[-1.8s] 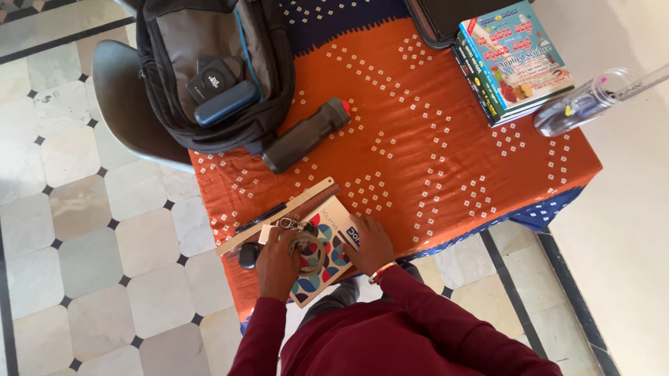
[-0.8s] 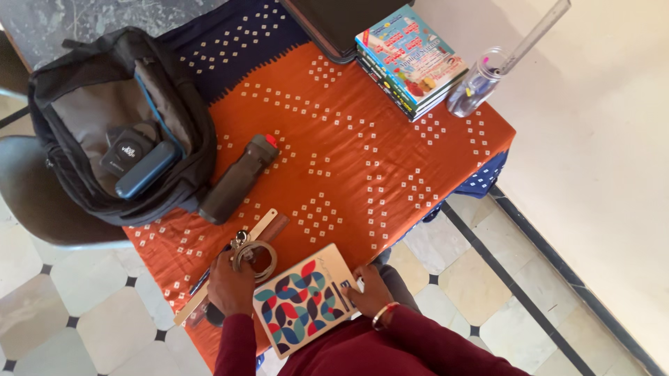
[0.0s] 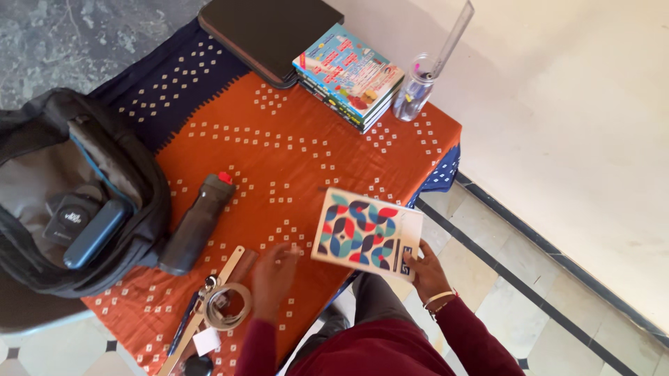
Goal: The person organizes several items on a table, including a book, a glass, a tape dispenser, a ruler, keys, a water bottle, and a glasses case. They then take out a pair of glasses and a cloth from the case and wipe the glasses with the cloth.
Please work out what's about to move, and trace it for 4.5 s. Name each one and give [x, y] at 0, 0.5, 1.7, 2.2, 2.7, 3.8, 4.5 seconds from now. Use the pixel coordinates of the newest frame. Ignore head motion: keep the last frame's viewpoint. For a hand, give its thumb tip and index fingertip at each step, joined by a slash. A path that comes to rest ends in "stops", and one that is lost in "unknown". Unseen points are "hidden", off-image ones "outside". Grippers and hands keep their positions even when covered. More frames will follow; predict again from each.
DOMS notebook with colorful geometric cover: [367, 234] [399, 185] [410, 128] [413, 114] [416, 99] [410, 107] [408, 114]
clear plastic tumbler holding pens and a ruler: [415, 89] [415, 89] [441, 52] [457, 56] [473, 67] [435, 54] [422, 43]
left hand: [296, 252]/[290, 246] [362, 175]/[360, 177] [378, 118]/[377, 120] [380, 102]/[372, 104] [389, 104]/[371, 98] [434, 141]/[424, 117] [403, 138]/[402, 118]
right hand: [404, 254]/[407, 239] [423, 216]/[430, 207] [429, 59]/[458, 33] [442, 64]/[473, 39] [456, 78]/[487, 51] [420, 73]/[444, 45] [406, 68]/[428, 40]

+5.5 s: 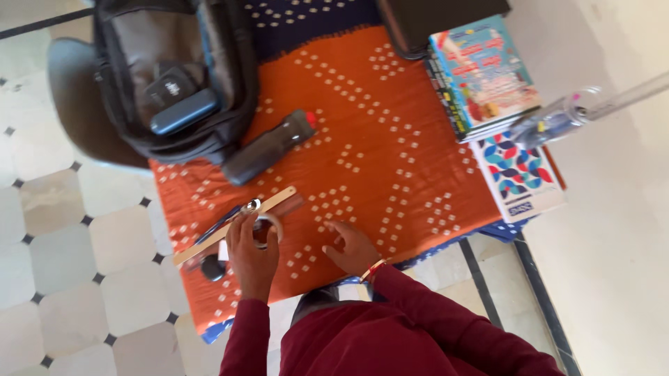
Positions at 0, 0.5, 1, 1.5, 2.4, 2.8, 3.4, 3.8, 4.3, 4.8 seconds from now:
tape roll with coiled cable: [264, 231] [264, 231] [285, 238] [295, 250] [344, 230] [353, 229] [372, 224] [370, 226] [373, 231] [395, 232]
left hand: [271, 229]/[256, 214] [249, 239]/[234, 228] [264, 244]/[253, 232] [287, 252]/[283, 237] [320, 225]/[323, 233] [338, 227]/[341, 225] [358, 225]/[364, 223] [357, 228]/[363, 224] [362, 228]/[366, 215] [386, 221]/[391, 222]
right hand: [324, 248]/[327, 221] [258, 255]/[269, 216] [286, 252]/[293, 225] [300, 257]/[300, 240] [352, 230]/[348, 229] [366, 230]/[360, 229] [386, 229]/[382, 220] [380, 235]/[382, 223] [381, 243]/[387, 230] [415, 234]/[406, 227]

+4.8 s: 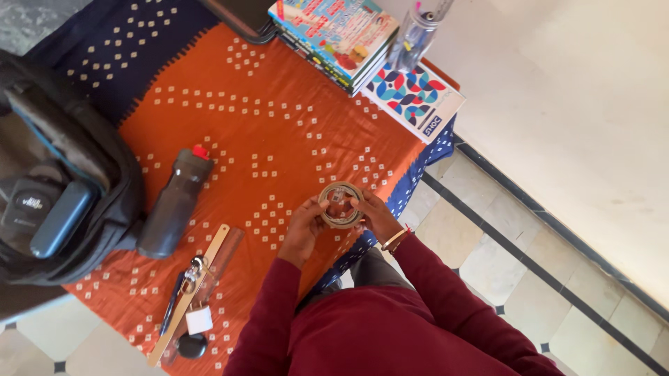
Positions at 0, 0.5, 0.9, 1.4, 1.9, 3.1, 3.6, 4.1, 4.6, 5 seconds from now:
tape roll with coiled cable: [341, 205] [366, 169] [390, 114] [388, 84] [392, 73] [382, 82] stops
white charger plug: [199, 320] [199, 320] [199, 320] [199, 320] [199, 320] [199, 320] [185, 317] [193, 301] [256, 253] [299, 218]
left hand: [323, 202]/[329, 199] [349, 162]/[357, 163] [378, 100]/[379, 104] [384, 83]/[380, 80] [397, 88]/[376, 72] [218, 264]/[210, 264] [190, 330]/[161, 320] [191, 318]/[171, 316] [231, 265]/[248, 260] [280, 218]/[297, 219]
right hand: [354, 199]/[346, 196] [384, 170]/[381, 163] [409, 116]/[409, 112] [409, 88]/[409, 78] [411, 84]/[415, 65] [298, 228]/[289, 213] [259, 278]/[250, 265] [236, 296]/[226, 278] [252, 265]/[249, 244] [297, 233]/[299, 206]

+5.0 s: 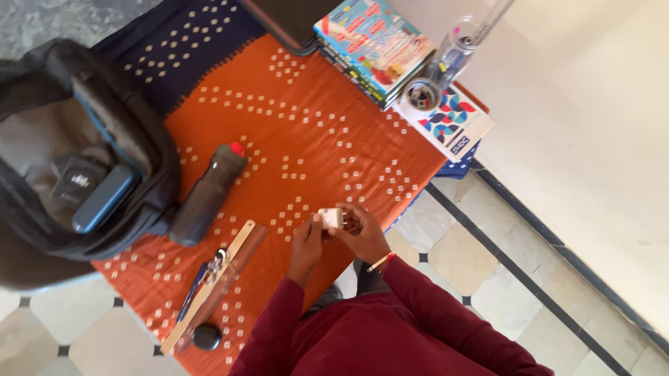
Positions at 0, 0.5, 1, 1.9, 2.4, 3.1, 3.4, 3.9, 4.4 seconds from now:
white charger plug: [331, 218] [434, 110] [428, 84] [427, 86] [428, 88] [414, 102] stops
metal keychain with keys: [216, 264] [216, 264] [216, 264] [216, 264] [216, 264] [216, 264] [208, 261] [207, 258] [209, 236]
left hand: [316, 216]/[331, 219] [383, 172]/[382, 169] [421, 99]/[422, 84] [419, 118]/[413, 91] [415, 117]/[407, 92] [236, 256]/[218, 248] [216, 265]/[188, 261] [209, 265]/[196, 259] [210, 244]/[200, 230]
right hand: [333, 230]/[336, 205] [427, 120]/[442, 102] [419, 96]/[433, 79] [423, 92]/[432, 82] [417, 95]/[435, 84] [313, 249]/[307, 232] [288, 270]/[284, 253] [282, 282]/[282, 265] [279, 282]/[277, 264]

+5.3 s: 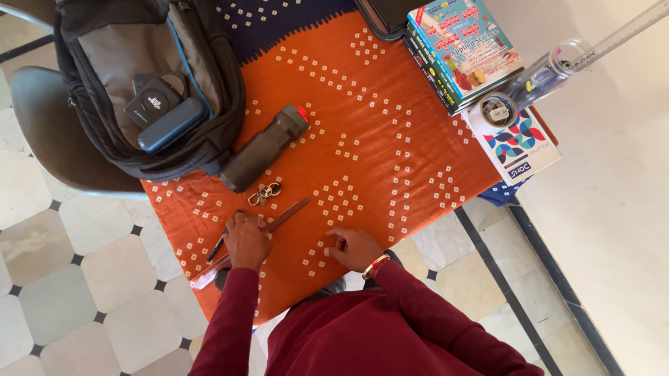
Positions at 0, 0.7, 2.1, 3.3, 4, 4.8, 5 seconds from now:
pair of steel and clear rulers: [253, 241] [309, 199] [343, 188] [430, 153] [440, 97] [407, 69] [412, 68]
left hand: [268, 235]/[261, 223] [316, 200]/[320, 192] [336, 179]/[349, 175] [419, 106]/[413, 97] [431, 38]/[418, 22] [364, 64]/[351, 56] [367, 65]/[355, 58]
right hand: [327, 251]/[328, 236] [326, 235]/[326, 220] [354, 222]/[358, 201] [482, 197]/[471, 201] [499, 144]/[488, 139] [492, 37]/[490, 38] [497, 27]/[493, 29]

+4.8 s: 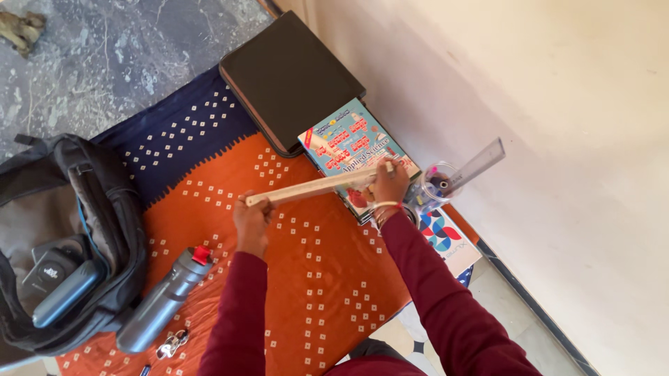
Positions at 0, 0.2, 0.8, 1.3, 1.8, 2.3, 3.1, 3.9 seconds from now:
pair of steel and clear rulers: [319, 186] [323, 184] [337, 181] stops
left hand: [264, 199]/[253, 191] [267, 200]/[257, 192] [303, 136]/[290, 126] [300, 139]/[291, 125] [302, 135]/[293, 126] [302, 131]/[287, 122] [299, 250]/[289, 239] [260, 324]/[258, 313]
right hand: [382, 160]/[382, 159] [385, 150]/[383, 150] [376, 229]/[376, 221] [375, 223]/[376, 215] [374, 220]/[376, 215] [369, 218]/[374, 213] [322, 257]/[322, 251] [259, 342]/[266, 332]

